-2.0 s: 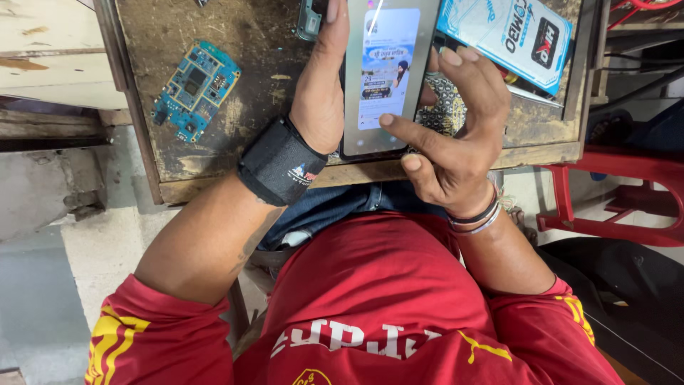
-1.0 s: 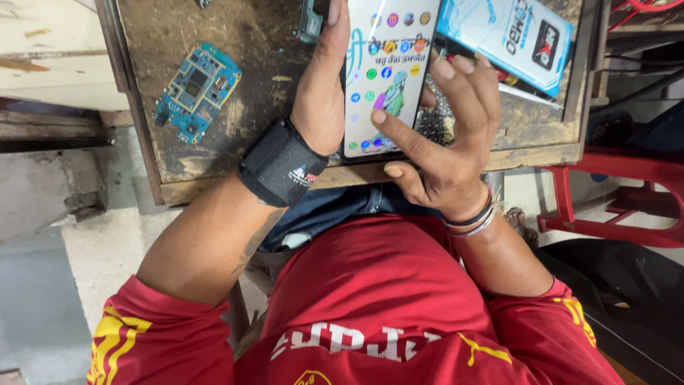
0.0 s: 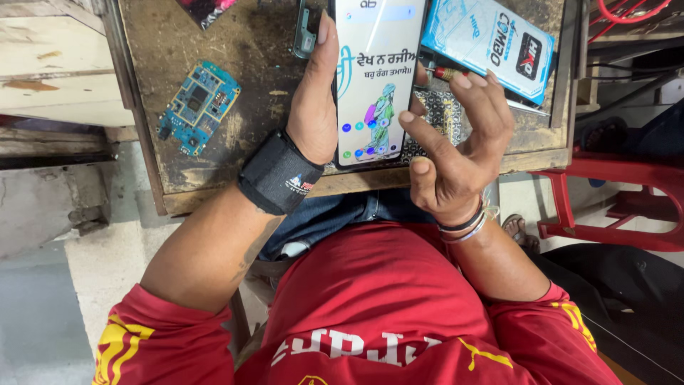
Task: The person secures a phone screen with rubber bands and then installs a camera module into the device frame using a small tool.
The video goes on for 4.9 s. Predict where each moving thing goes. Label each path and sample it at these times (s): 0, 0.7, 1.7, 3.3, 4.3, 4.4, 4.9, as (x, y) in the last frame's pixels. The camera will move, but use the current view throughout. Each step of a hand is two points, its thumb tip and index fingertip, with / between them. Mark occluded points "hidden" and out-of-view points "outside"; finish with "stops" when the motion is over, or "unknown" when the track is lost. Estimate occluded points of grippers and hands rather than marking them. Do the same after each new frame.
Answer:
blue smartphone: (377, 73) (383, 73) (372, 75) (372, 61) (437, 201) (454, 206) (454, 243)
red rubber band: hidden hidden hidden hidden (583, 194) (562, 222) (501, 245)
left hand: (311, 27)/(403, 25) (319, 29)/(406, 34) (350, 37)/(405, 34) (385, 57)/outside (443, 219)/(462, 178) (440, 224)/(459, 176) (443, 252)/(468, 229)
right hand: (413, 159)/(405, 114) (404, 156)/(404, 105) (426, 163)/(417, 114) outside (544, 198)/(552, 149) (515, 244)/(547, 180) (469, 277)/(499, 218)

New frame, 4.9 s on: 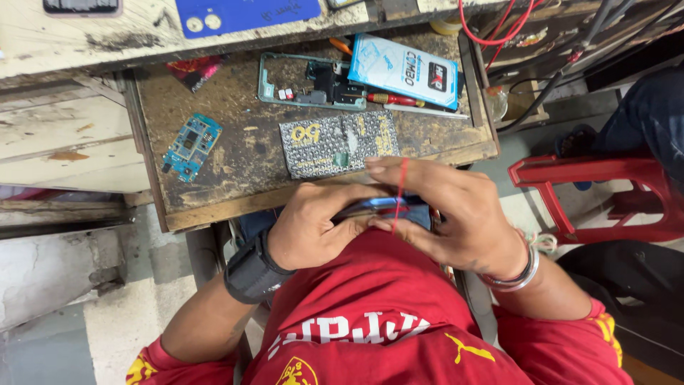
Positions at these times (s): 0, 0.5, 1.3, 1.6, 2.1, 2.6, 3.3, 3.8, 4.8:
blue smartphone: (379, 207) (361, 226) (308, 188) (293, 198) (297, 209) (345, 249) (354, 206) (360, 208) (336, 204)
red rubber band: (400, 196) (368, 208) (312, 172) (305, 177) (300, 201) (321, 245) (357, 213) (368, 206) (333, 210)
left hand: (375, 217)/(386, 194) (368, 253)/(370, 223) (290, 221)/(255, 114) (263, 178)/(281, 104) (271, 214)/(301, 114) (312, 287)/(319, 245) (334, 225)/(317, 210) (365, 254)/(366, 180) (342, 199)/(327, 193)
right hand: (389, 227)/(388, 174) (381, 180)/(346, 166) (362, 195)/(351, 171) (364, 200)/(353, 174) (358, 280)/(325, 212) (382, 251)/(404, 234) (457, 187)/(424, 211) (397, 180)/(367, 181) (430, 187)/(403, 212)

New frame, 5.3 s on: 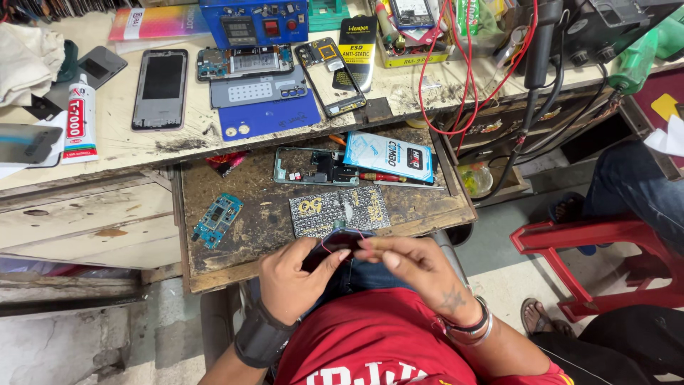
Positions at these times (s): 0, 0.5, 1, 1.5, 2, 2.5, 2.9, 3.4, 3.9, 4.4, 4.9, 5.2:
blue smartphone: (337, 246) (346, 252) (339, 263) (332, 262) (336, 260) (325, 262) (335, 257) (293, 225) (289, 253) (283, 265) (297, 247) (302, 228)
red rubber band: (340, 244) (355, 253) (344, 260) (336, 263) (338, 262) (327, 262) (339, 255) (289, 225) (288, 250) (280, 258) (292, 240) (299, 220)
left hand: (343, 250)/(321, 246) (347, 268)/(330, 244) (326, 266)/(309, 246) (329, 268)/(305, 244) (333, 267)/(310, 246) (334, 269)/(311, 252) (353, 273)/(342, 243) (308, 234)/(295, 216) (289, 246)/(275, 229) (296, 265)/(284, 246) (307, 248)/(306, 232) (312, 227)/(313, 211)
right hand: (390, 256)/(369, 246) (381, 251)/(380, 235) (374, 262)/(379, 247) (360, 281)/(363, 262) (362, 268)/(362, 254) (358, 267)/(357, 249) (362, 270)/(360, 251) (534, 197)/(524, 196) (477, 170)/(480, 168) (465, 165)/(466, 166) (479, 165)/(476, 167) (478, 169)/(475, 163)

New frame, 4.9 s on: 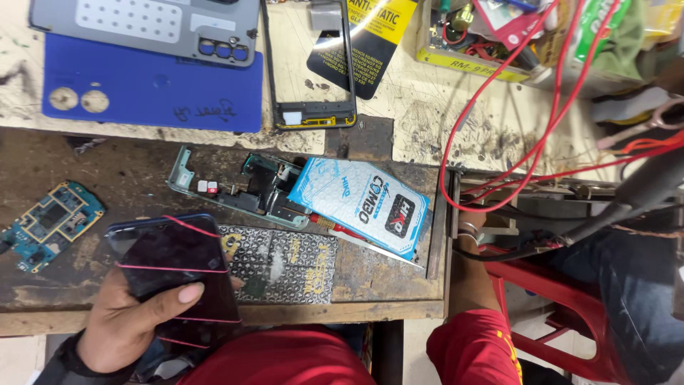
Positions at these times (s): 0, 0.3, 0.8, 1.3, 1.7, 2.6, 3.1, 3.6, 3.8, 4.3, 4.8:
blue smartphone: (176, 283) (185, 271) (168, 279) (175, 293) (223, 342) outside (258, 380) (244, 368) outside (129, 337) outside
red rubber band: (173, 269) (183, 255) (163, 268) (173, 293) (220, 338) outside (261, 378) outside outside (129, 335) outside
green rubber band: hidden hidden hidden (526, 277) outside outside (295, 376) (248, 369) outside (229, 354) (175, 364)
left hand: (193, 290)/(204, 255) (202, 275)/(217, 241) (182, 289)/(185, 257) (193, 314)/(206, 277) (243, 362)/(263, 315) outside outside/(235, 371) (220, 381)/(234, 363) outside (148, 363)/(142, 323) outside/(151, 341)
right hand: (474, 184)/(469, 182) (471, 191)/(470, 183) (504, 198)/(501, 190) (518, 286)/(518, 280) outside/(326, 374) outside outside/(278, 364) outside/(242, 352) (261, 376)/(252, 357) outside (220, 384)/outside

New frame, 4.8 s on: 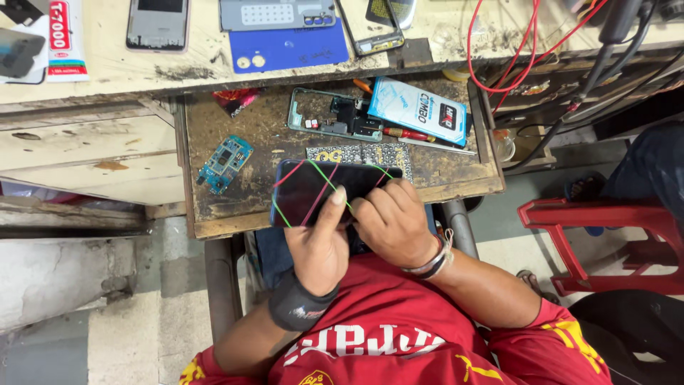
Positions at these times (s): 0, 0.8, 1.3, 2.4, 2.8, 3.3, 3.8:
blue smartphone: (333, 194) (313, 193) (306, 206) (272, 180) (335, 171) (328, 180) (334, 186)
red rubber band: (323, 192) (307, 186) (297, 200) (257, 178) (331, 166) (320, 172) (331, 181)
green rubber band: (333, 188) (320, 189) (306, 185) (289, 181) (328, 160) (312, 163) (328, 172)
left hand: (342, 198)/(321, 171) (336, 189)/(321, 176) (319, 208)/(318, 161) (275, 168)/(247, 140) (337, 192)/(310, 155) (321, 192)/(313, 156) (334, 201)/(321, 166)
right hand: (356, 216)/(359, 208) (346, 259)/(356, 241) (352, 274)/(357, 241) (345, 243)/(346, 220) (377, 219)/(377, 200) (371, 242)/(378, 204) (372, 235)/(381, 198)

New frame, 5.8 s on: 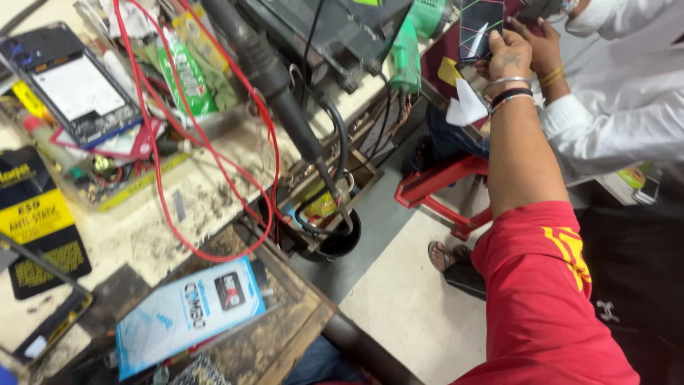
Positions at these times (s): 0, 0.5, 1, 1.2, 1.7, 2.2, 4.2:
blue smartphone: (481, 27) outside hidden hidden hidden hidden hidden
red rubber band: (481, 29) outside hidden hidden hidden hidden hidden
green rubber band: (480, 21) outside hidden hidden hidden hidden hidden
right hand: (493, 24)/(486, 27) outside (450, 155)/(449, 153) (374, 285)/(370, 275) (326, 327)/(347, 300) (318, 330)/(340, 303) unknown

